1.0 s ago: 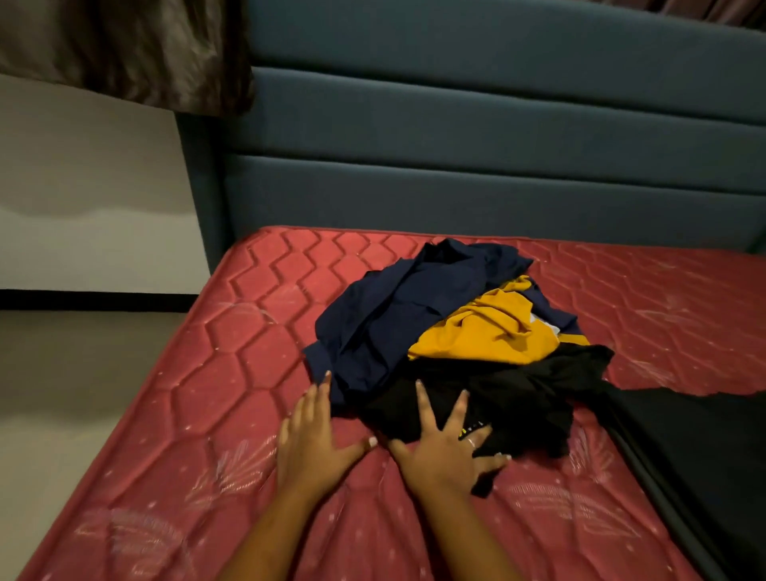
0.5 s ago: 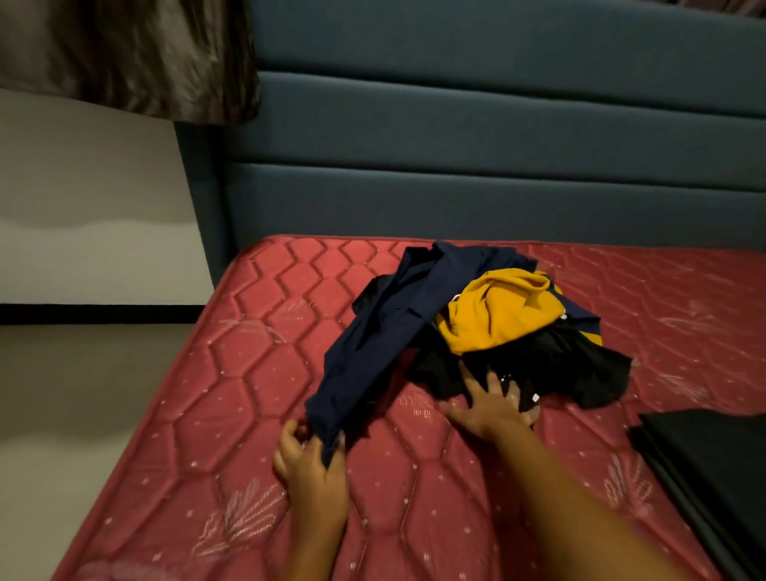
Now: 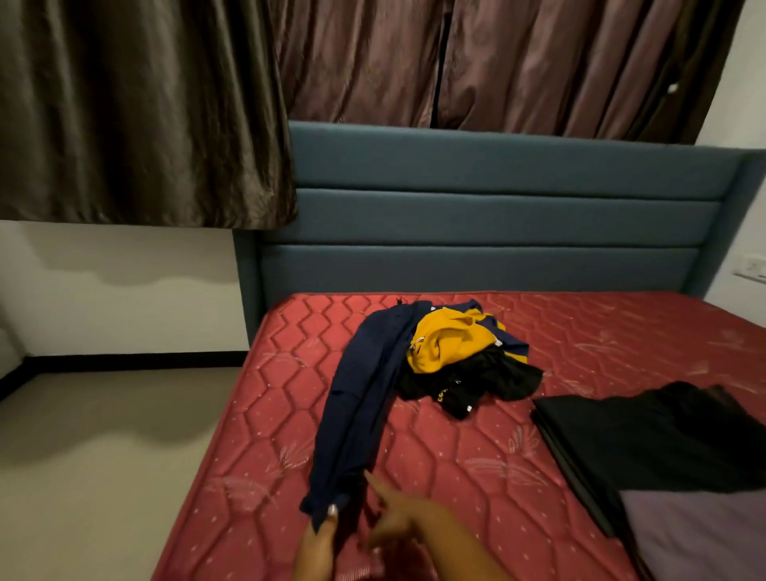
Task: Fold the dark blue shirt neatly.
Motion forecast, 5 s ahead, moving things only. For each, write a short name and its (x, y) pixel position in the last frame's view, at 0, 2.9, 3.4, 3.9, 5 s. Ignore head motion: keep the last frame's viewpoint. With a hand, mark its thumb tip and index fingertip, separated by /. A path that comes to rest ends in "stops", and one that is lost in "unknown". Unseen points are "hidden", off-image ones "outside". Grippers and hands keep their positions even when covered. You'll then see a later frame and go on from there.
dark blue shirt: (359, 395) outside (313, 482) (284, 504) (330, 514)

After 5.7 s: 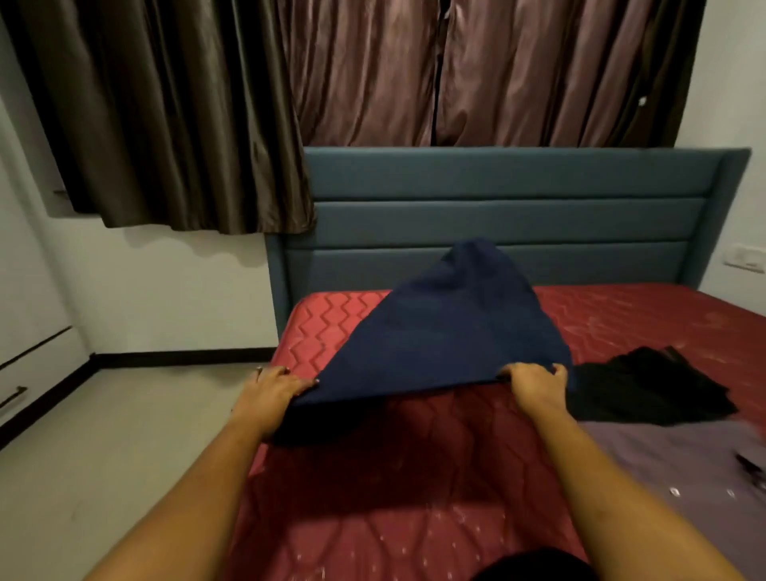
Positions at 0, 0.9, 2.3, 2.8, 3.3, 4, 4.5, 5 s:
dark blue shirt: (449, 335) (384, 443) (393, 431) (400, 444) (403, 438) (366, 434) (334, 439) (368, 424)
left hand: (288, 399)/(314, 380) (183, 481)/(200, 453) (421, 488)/(439, 454) (459, 528)/(462, 487) (314, 526)/(317, 505) (226, 419)/(239, 421) (200, 437)/(195, 430) (262, 469)/(253, 460)
right hand: (519, 388)/(502, 383) (499, 497)/(485, 497) (515, 474)/(526, 466) (543, 464)/(540, 444) (372, 493)/(362, 474) (281, 468)/(298, 449) (238, 401)/(247, 406) (354, 457)/(355, 430)

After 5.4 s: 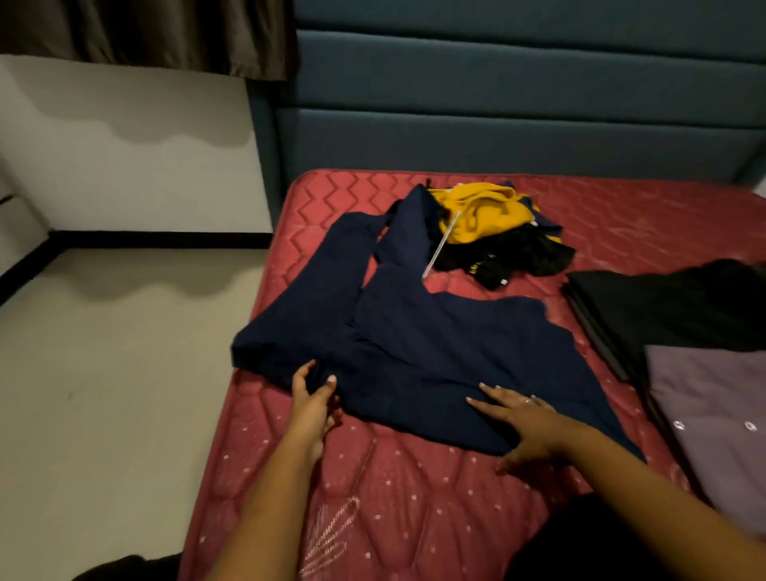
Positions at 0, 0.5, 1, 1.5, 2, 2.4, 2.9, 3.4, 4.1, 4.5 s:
dark blue shirt: (419, 353) (438, 362) (432, 407) (411, 379) (414, 397) (399, 382) (394, 378) (357, 379) (371, 383) (369, 378)
left hand: (333, 379)/(319, 363) (321, 390)/(325, 383) (271, 456)/(275, 452) (285, 390)/(295, 391) (305, 382)/(296, 364) (243, 391)/(227, 404) (260, 362)/(239, 335) (246, 336)/(243, 333) (284, 354)/(270, 326) (280, 337)/(266, 293)
right hand: (500, 464)/(469, 396) (587, 436)/(555, 414) (503, 414)/(502, 389) (283, 361)/(255, 365) (354, 351)/(330, 321) (308, 351)/(277, 309) (338, 324)/(330, 275) (307, 288)/(289, 257) (344, 312)/(336, 289) (365, 315)/(354, 272)

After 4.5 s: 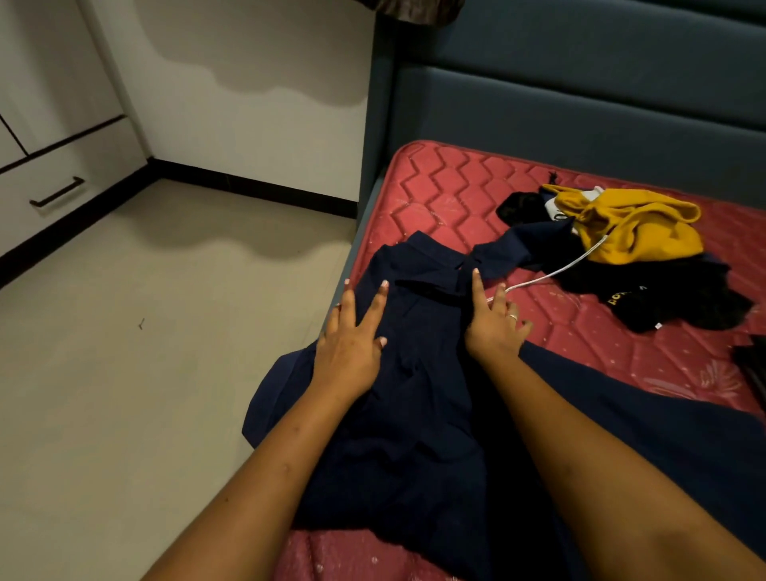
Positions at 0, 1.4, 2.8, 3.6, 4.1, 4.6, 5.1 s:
dark blue shirt: (479, 413) (528, 464) (538, 495) (511, 460) (510, 444) (512, 440) (506, 443)
left hand: (383, 336)/(379, 280) outside/(584, 579) (276, 434)/(270, 435) outside/(479, 531) outside outside outside/(629, 577)
right hand: (478, 328)/(476, 273) outside (364, 551)/(366, 466) outside/(597, 554) outside outside outside

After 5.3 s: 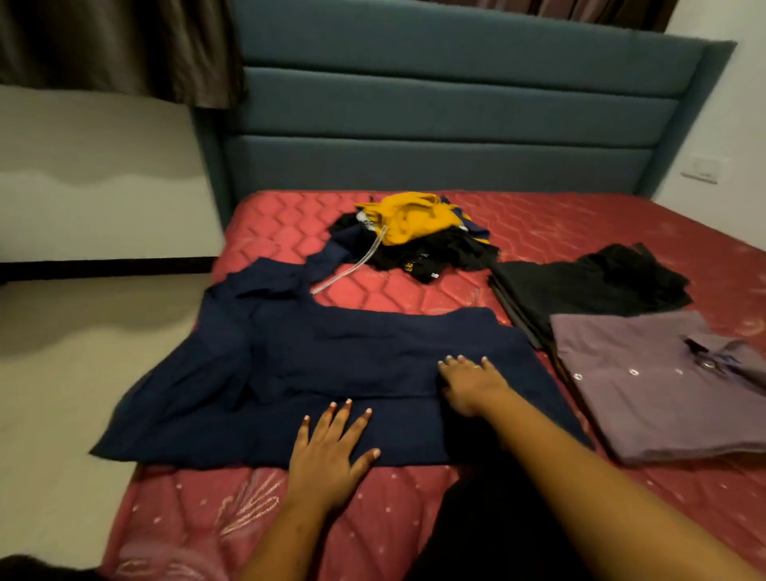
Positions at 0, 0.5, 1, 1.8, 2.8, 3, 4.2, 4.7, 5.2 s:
dark blue shirt: (329, 377) (334, 376) (311, 377) (296, 361) (309, 376) (313, 376) (307, 378) (330, 377) (343, 382)
left hand: (368, 447)/(358, 440) (195, 462)/(193, 416) (126, 451)/(139, 436) (230, 410)/(237, 394) (244, 411)/(234, 371) (246, 407)/(234, 371) (240, 390)/(226, 363) (235, 378)/(223, 383) (308, 394)/(308, 398)
right hand: (425, 388)/(422, 358) (237, 439)/(254, 396) (138, 454)/(142, 426) (237, 350)/(201, 348) (345, 312)/(342, 299) (365, 303)/(365, 292) (389, 303)/(372, 275) (471, 383)/(444, 360) (467, 393)/(448, 380)

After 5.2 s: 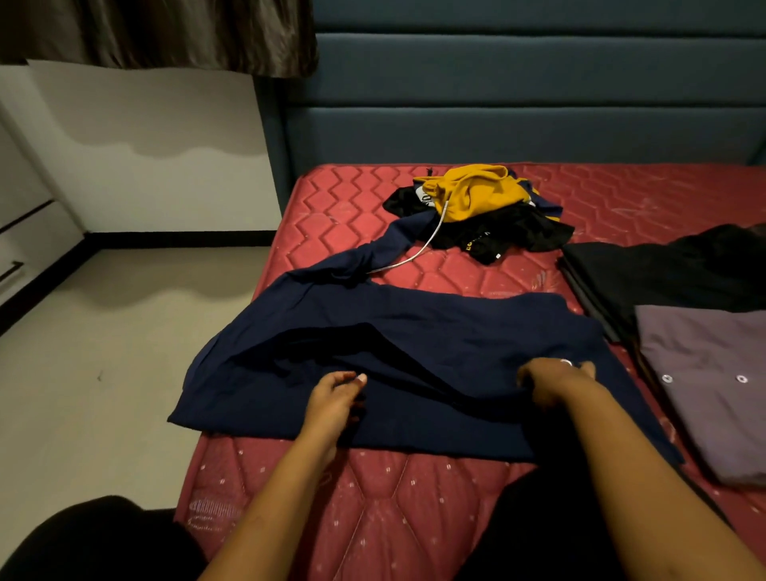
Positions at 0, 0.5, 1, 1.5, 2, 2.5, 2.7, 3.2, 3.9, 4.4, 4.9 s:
dark blue shirt: (401, 365) (394, 361) (400, 365) (398, 365) (391, 362) (395, 362) (406, 363) (392, 365) (386, 358) (380, 361) (374, 366)
left hand: (367, 375)/(366, 380) (434, 360)/(454, 386) (454, 370)/(460, 385) (478, 440)/(505, 464) (464, 408)/(462, 372) (472, 441)/(449, 374) (433, 455)/(408, 382) (282, 401)/(268, 375) (225, 403)/(206, 370) (328, 402)/(306, 367) (504, 411)/(473, 387)
right hand: (537, 389)/(514, 372) (592, 417)/(540, 390) (576, 424)/(576, 420) (605, 386)/(597, 383) (597, 376)/(613, 350) (513, 351)/(500, 312) (405, 386)/(390, 350) (283, 404)/(276, 375) (382, 362)/(393, 337) (324, 411)/(314, 377) (517, 429)/(496, 386)

